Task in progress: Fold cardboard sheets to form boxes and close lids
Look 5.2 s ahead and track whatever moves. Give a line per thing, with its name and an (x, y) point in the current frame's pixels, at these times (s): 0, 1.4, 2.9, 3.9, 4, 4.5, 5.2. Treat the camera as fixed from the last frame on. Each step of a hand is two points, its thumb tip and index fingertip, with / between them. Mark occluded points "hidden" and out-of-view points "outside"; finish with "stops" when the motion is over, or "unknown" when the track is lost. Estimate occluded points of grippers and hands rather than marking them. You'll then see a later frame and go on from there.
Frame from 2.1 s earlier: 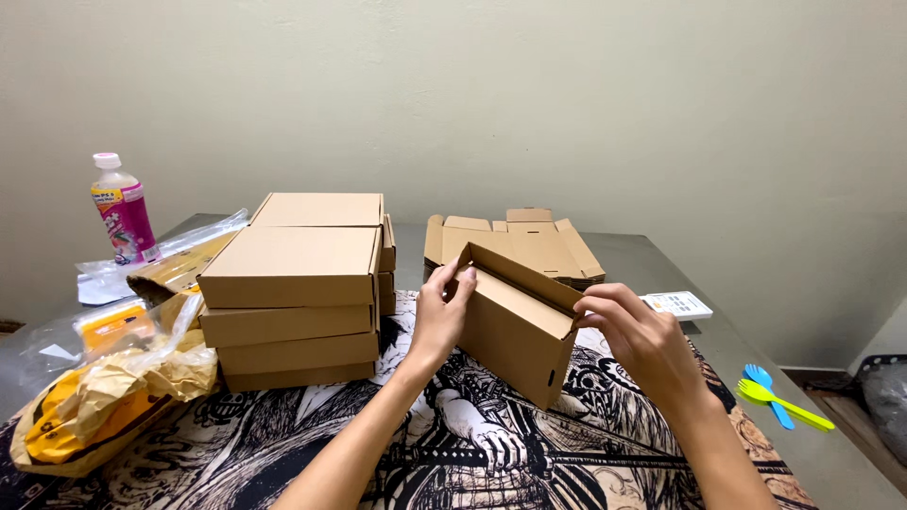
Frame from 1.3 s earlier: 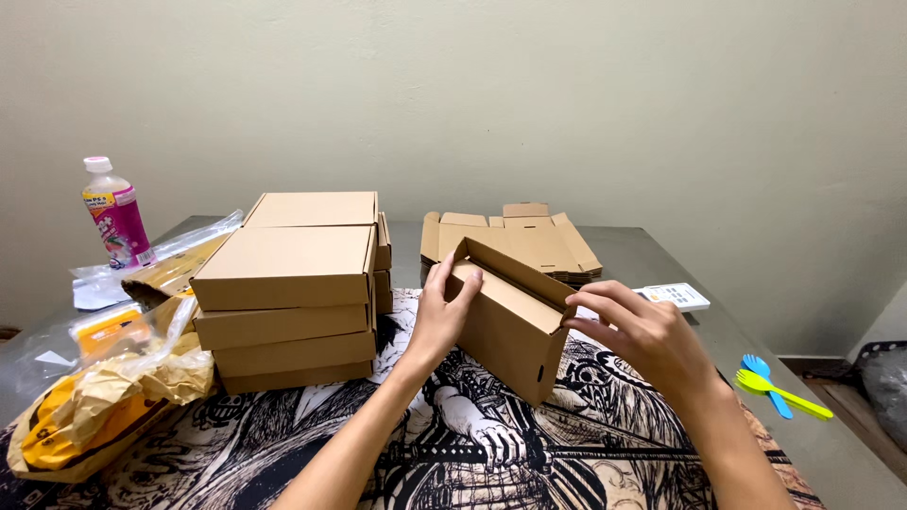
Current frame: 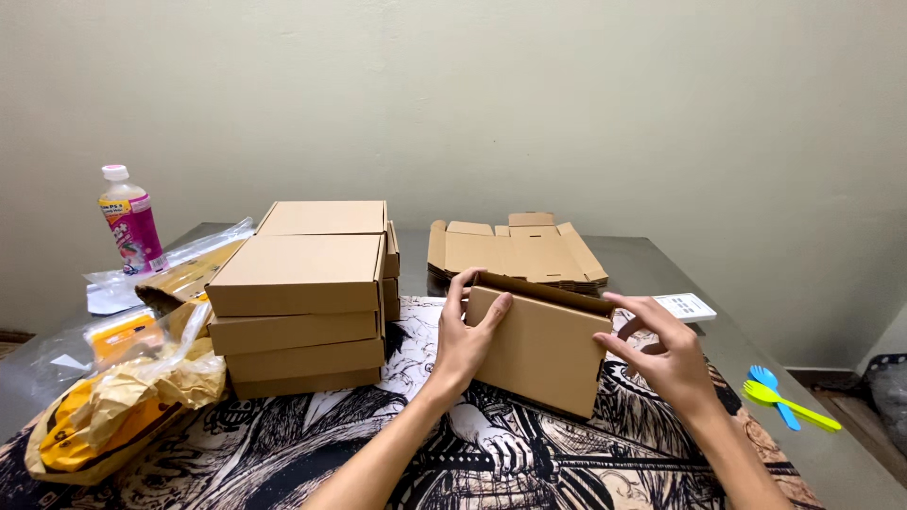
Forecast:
small folded cardboard box: (539, 344) (465, 343) (472, 308) (450, 268) stops
stack of flat cardboard sheets: (517, 252) (517, 252) (510, 252) (630, 228) (660, 260) (585, 371) (530, 369)
left hand: (511, 296)/(485, 271) (553, 352)/(526, 346) (500, 347)/(507, 307) (476, 242)/(477, 248) (446, 231)/(499, 244) (470, 299)/(446, 292) (461, 326)/(426, 298)
right hand: (602, 340)/(604, 299) (538, 375)/(527, 342) (566, 296)/(564, 286) (702, 132)/(686, 96) (740, 123)/(721, 100) (612, 248)/(609, 248) (560, 305)/(555, 301)

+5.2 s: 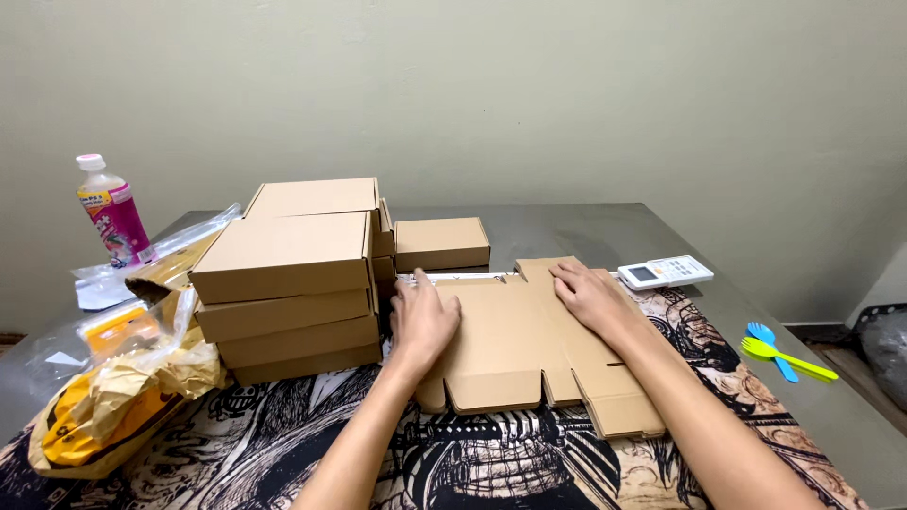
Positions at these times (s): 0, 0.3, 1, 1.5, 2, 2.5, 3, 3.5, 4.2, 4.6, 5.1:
stack of flat cardboard sheets: (527, 340) (544, 343) stops
left hand: (457, 302)/(420, 276) (594, 375)/(568, 320) (614, 424)/(605, 352) (617, 447)/(608, 357) (614, 446)/(603, 363) (611, 441)/(602, 366) (606, 449)/(578, 358) (609, 462)/(595, 367) (614, 447)/(589, 366) (609, 446)/(602, 363) (612, 449)/(605, 364)
right hand: (555, 276)/(550, 272) (557, 278)/(553, 275) (563, 280)/(561, 272) (560, 291)/(558, 277) (561, 302)/(553, 287) (517, 285)/(525, 271) (428, 307)/(431, 285) (409, 356)/(429, 308) (443, 312)/(454, 286) (522, 289)/(525, 271) (585, 324)/(591, 295)

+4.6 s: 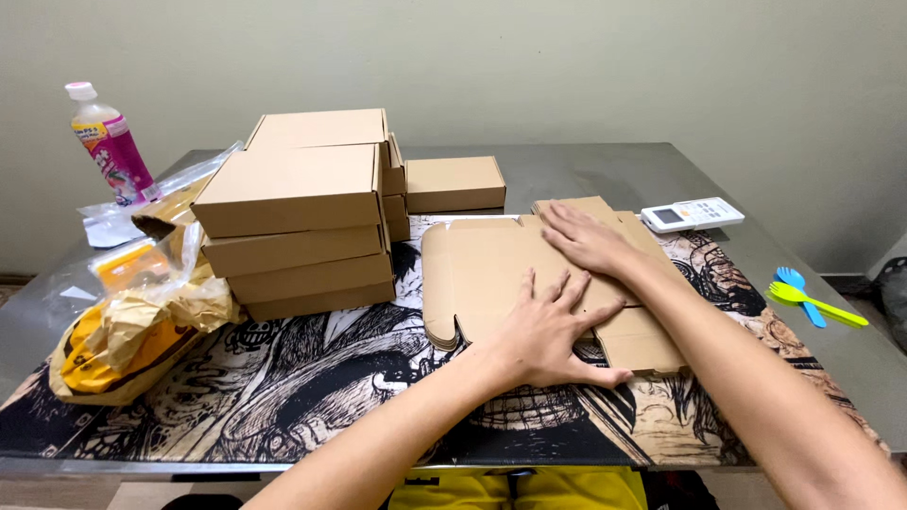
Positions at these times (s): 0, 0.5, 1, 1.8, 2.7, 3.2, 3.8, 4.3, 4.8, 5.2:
stack of flat cardboard sheets: (553, 283) (553, 283) (553, 283) (553, 283) (581, 262) outside (604, 158) (601, 168) stops
left hand: (625, 382)/(621, 301) (628, 384)/(624, 303) (622, 374)/(622, 299) (628, 376)/(631, 294) (628, 382)/(649, 281) (645, 364)/(667, 286) (622, 339)/(629, 286) (592, 274)/(575, 231) (585, 250)/(578, 210) (585, 253)/(575, 218)
right hand: (539, 228)/(541, 210) (604, 264)/(611, 235) (620, 295)/(622, 262) (664, 252)/(666, 238) (658, 220)/(652, 236) outside (598, 186)/(585, 181) (573, 204)/(578, 203) (580, 198)/(583, 200) (602, 161)/(601, 165)

